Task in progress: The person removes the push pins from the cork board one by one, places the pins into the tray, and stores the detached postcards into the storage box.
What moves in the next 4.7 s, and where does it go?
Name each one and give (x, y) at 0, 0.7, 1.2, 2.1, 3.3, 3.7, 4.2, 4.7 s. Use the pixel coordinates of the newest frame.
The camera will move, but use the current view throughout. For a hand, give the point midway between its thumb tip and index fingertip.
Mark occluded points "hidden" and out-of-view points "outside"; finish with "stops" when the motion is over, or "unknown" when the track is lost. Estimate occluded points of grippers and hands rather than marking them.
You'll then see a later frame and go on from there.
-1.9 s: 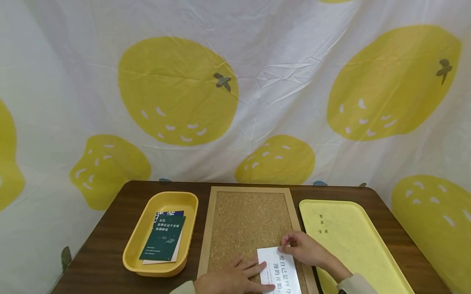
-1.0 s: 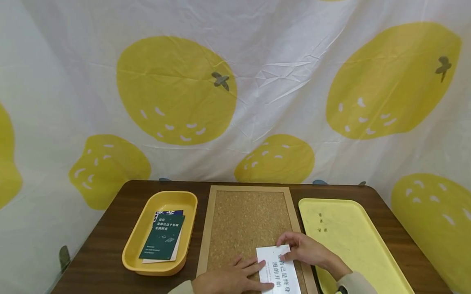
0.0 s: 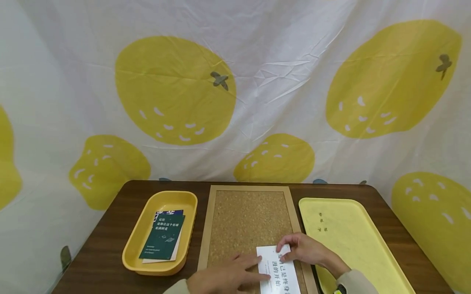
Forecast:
left hand: (264, 282) (247, 259) (228, 239) (200, 216) (169, 211) (157, 208) (152, 210) (152, 212)

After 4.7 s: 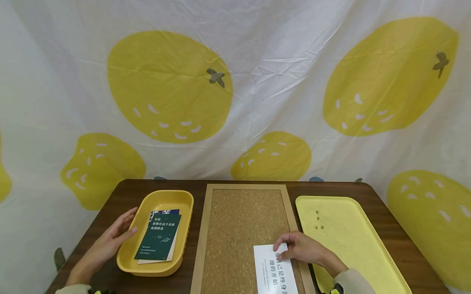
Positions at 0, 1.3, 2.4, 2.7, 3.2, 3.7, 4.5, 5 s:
white postcard with Chinese text: (276, 271) (276, 271) (275, 269) (276, 266) (273, 264) (269, 259) (260, 252) (255, 248)
right hand: (277, 248) (277, 248) (277, 246) (276, 244) (273, 239) (270, 234) (262, 227) (257, 223)

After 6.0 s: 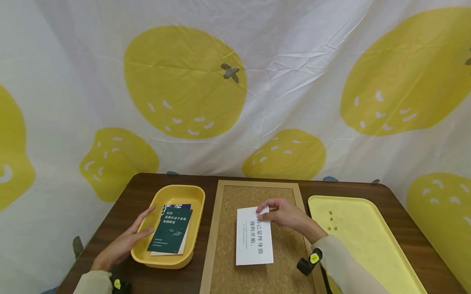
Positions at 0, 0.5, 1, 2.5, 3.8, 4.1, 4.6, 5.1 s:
white postcard with Chinese text: (254, 235) (244, 229) (231, 225) (201, 221) (182, 227) (180, 229) (175, 232) (174, 231)
right hand: (259, 212) (251, 207) (241, 203) (215, 201) (197, 207) (194, 208) (189, 213) (188, 214)

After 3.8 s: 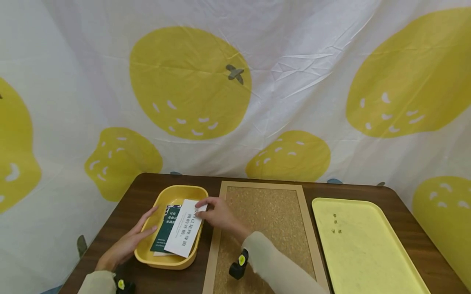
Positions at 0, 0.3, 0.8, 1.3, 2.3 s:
white postcard with Chinese text: (185, 228) (183, 229) (178, 233) (177, 232) (177, 239)
right hand: (201, 208) (197, 209) (192, 213) (192, 215) (196, 208)

